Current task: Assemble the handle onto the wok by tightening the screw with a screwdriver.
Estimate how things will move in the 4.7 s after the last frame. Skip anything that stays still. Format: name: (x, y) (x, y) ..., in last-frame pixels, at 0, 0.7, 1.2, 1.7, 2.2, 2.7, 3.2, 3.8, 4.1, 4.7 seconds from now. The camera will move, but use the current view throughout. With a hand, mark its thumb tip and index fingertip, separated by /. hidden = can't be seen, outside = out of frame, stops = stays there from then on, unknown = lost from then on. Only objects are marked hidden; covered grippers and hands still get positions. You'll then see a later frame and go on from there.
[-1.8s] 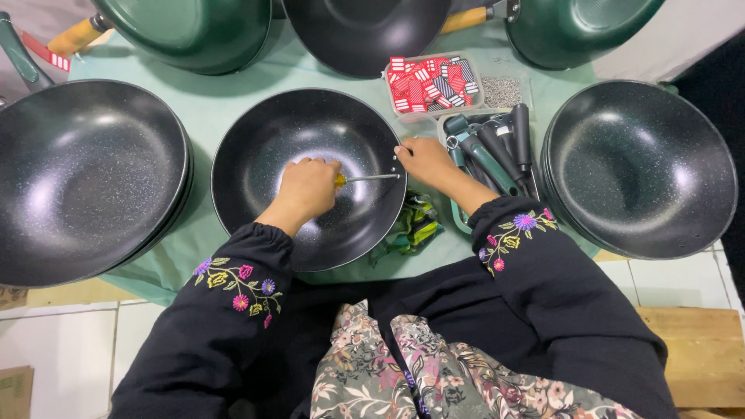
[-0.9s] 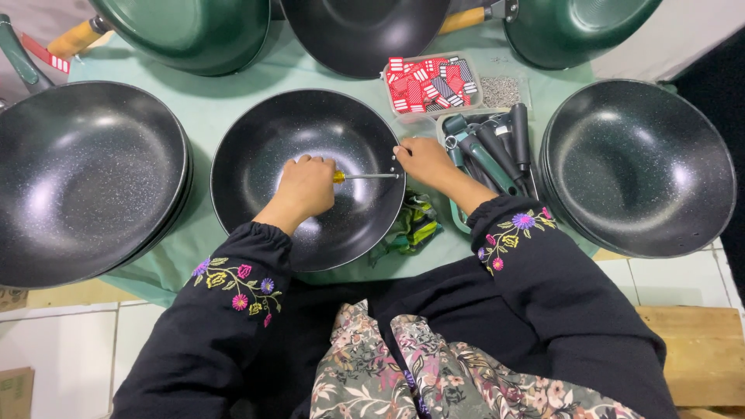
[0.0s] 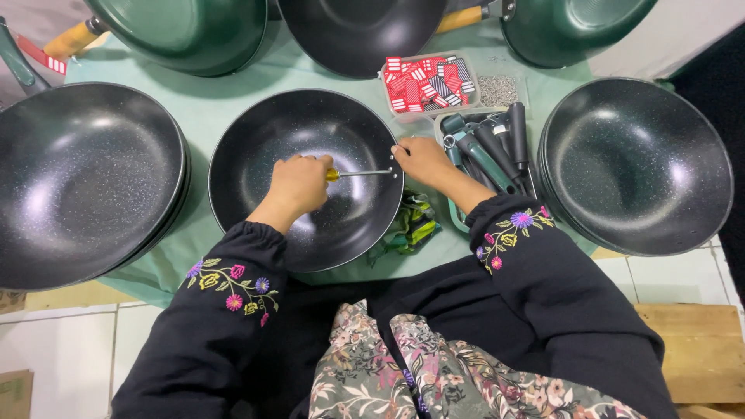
yellow-handled screwdriver: (339, 175) (344, 179) (343, 178) (344, 178) (345, 175) (365, 175) (448, 207) (455, 225) (454, 228) (463, 236)
left hand: (322, 185)/(327, 171) (328, 188)/(329, 174) (329, 188)/(330, 172) (322, 182)/(329, 171) (329, 189)/(329, 171) (355, 194)/(353, 181) (442, 228)/(429, 217) (448, 234)/(439, 235) (451, 247)/(441, 238) (454, 254)/(432, 229)
right hand: (397, 150)/(401, 160) (395, 150)/(401, 160) (396, 149)/(403, 161) (396, 148)/(406, 162) (401, 146)/(404, 155) (432, 142)/(429, 140) (444, 201)/(434, 201) (447, 229)/(441, 216) (443, 234)/(439, 223) (471, 185)/(467, 176)

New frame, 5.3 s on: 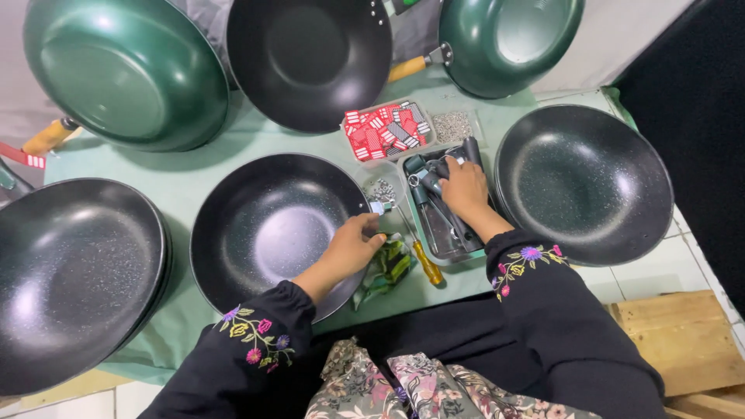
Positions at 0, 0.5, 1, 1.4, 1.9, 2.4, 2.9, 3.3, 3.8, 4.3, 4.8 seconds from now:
black tubular handle grip: (440, 169) (436, 157) (340, 194) (326, 204) (330, 213) (328, 200) (341, 207) (340, 200) (334, 209) (383, 164) (412, 163)
left hand: (382, 237)/(376, 217) (343, 224)/(339, 205) (300, 204)/(307, 206) (291, 204)/(278, 182) (318, 220)/(298, 186) (291, 207)/(285, 189) (310, 222)/(316, 213) (296, 205)/(301, 205) (309, 210)/(301, 199) (353, 214)/(345, 193) (379, 211)/(375, 176)
right hand: (442, 180)/(450, 160) (431, 166)/(440, 146) (346, 197)/(350, 163) (340, 221)/(334, 194) (336, 230)/(329, 205) (341, 211)/(339, 182) (338, 215)/(345, 183) (348, 207)/(357, 182) (337, 224)/(337, 201) (383, 182)/(378, 153) (407, 177)/(407, 157)

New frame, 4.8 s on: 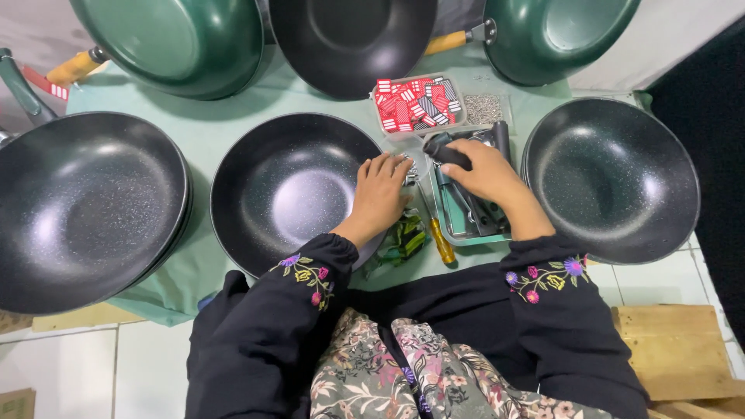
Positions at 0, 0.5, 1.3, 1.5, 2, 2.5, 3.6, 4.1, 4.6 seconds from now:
black tubular handle grip: (449, 154) (450, 169) (445, 176) (440, 177) (443, 176) (432, 179) (444, 176) (436, 179) (433, 180)
left hand: (407, 198)/(409, 162) (411, 195)/(411, 177) (409, 195)/(409, 177) (407, 195)/(408, 173) (405, 197)/(403, 179) stops
right hand: (444, 167)/(445, 147) (445, 184)/(443, 164) (443, 187)/(437, 171) (438, 189)/(432, 172) (443, 189)/(438, 172) (431, 190)/(425, 173) (443, 188)/(437, 171) (433, 190)/(429, 171) (430, 191)/(424, 173)

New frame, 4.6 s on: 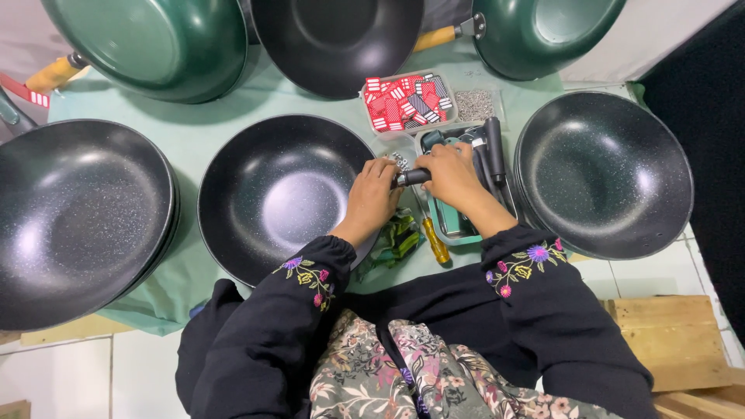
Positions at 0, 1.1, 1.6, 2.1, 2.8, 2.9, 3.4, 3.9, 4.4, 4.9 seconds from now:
black tubular handle grip: (427, 175) (437, 170) (432, 173) (428, 174) (435, 173) (437, 172) (435, 175) (432, 184) (431, 189) (438, 192)
left hand: (399, 190)/(397, 174) (385, 182)/(393, 163) (396, 188)/(401, 170) (402, 192)/(402, 169) (401, 190)/(402, 171) (402, 190)/(401, 171) (401, 191)/(401, 174) (398, 196)/(400, 180) stops
right hand: (425, 186)/(418, 168) (436, 183)/(430, 165) (430, 183)/(423, 165) (422, 185)/(416, 168) (448, 141)/(445, 127) (460, 132)/(457, 120) (449, 149)/(446, 142) (429, 163)/(425, 153) (431, 167)/(432, 164) (431, 163)/(430, 169)

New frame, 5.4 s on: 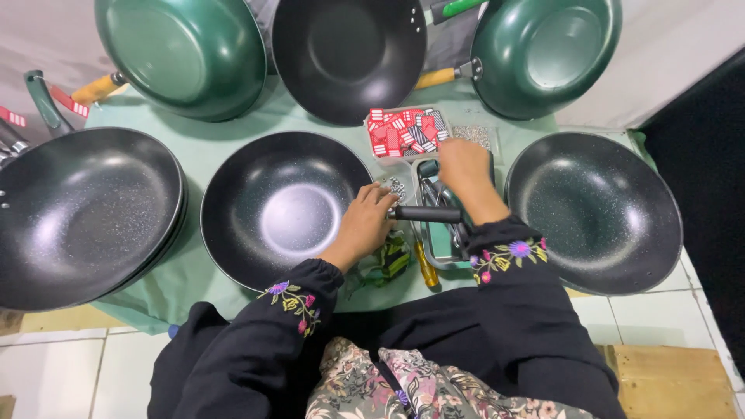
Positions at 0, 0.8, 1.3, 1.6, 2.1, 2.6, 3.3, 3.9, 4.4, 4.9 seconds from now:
black speckled wok: (290, 214) (314, 186) stops
black tubular handle grip: (428, 214) (436, 164) stops
green handle end cap: hidden (441, 134) (351, 182) (346, 174) (335, 151) (335, 148) (341, 171) (346, 182) (366, 203) (348, 179)
long metal eye bolt: hidden (400, 162) (386, 157) (385, 155) (373, 159) (369, 163) (377, 149) (377, 147) (384, 161) (375, 149)
left hand: (393, 222)/(396, 200) (362, 188)/(368, 181) (340, 191)/(344, 184) (333, 174)/(338, 175) (329, 157)/(318, 145) (331, 157)/(321, 141) (333, 172)/(332, 143) (336, 177)/(330, 150) (359, 195)/(353, 185) (339, 174)/(330, 143)
right hand: (448, 163)/(450, 158) (427, 148)/(448, 133) (404, 156)/(414, 136) (410, 153)/(412, 138) (402, 173)/(400, 166) (400, 175)/(393, 176) (417, 161)/(416, 157) (427, 158)/(429, 144) (411, 161)/(418, 137) (414, 175)/(416, 155)

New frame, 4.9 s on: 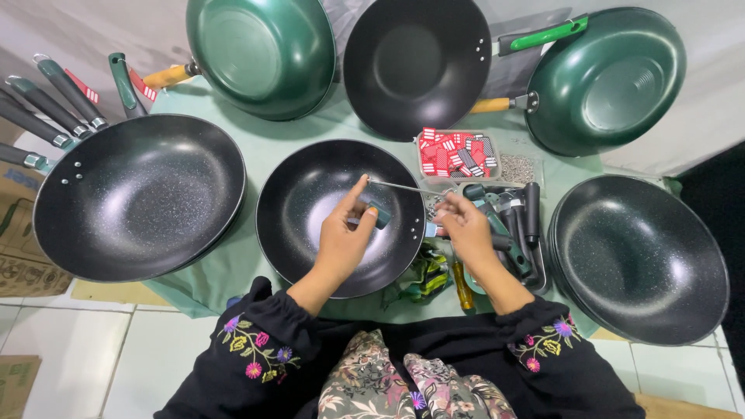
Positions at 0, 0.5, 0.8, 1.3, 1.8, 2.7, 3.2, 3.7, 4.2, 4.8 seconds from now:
black tubular handle grip: (497, 242) (497, 242) (497, 242) (497, 242) (497, 242) (497, 242) (484, 236) (486, 218) (484, 209) (479, 193)
green handle end cap: (377, 216) (386, 213) (359, 195) (353, 188) (371, 198) (479, 185) (570, 184) (611, 194) (575, 190) (518, 185)
long metal eye bolt: (407, 187) (407, 206) (398, 209) (393, 207) (394, 220) (454, 213) (535, 204) (572, 208) (547, 197) (540, 183)
left hand: (370, 211)/(364, 178) (382, 218)/(383, 182) (349, 197)/(346, 164) (342, 185)/(344, 164) (379, 206)/(360, 169) (445, 230)/(457, 217) (434, 244)/(444, 219) (440, 224)/(441, 209) (438, 217)/(436, 203) (435, 207)/(432, 191)
right hand: (443, 217)/(447, 197) (422, 221)/(416, 219) (422, 221)/(416, 220) (423, 223)/(418, 224) (415, 231)/(410, 233) (486, 182)/(489, 180) (574, 175)/(591, 176) (616, 187)/(629, 190) (584, 183)/(594, 184) (523, 182)/(538, 184)

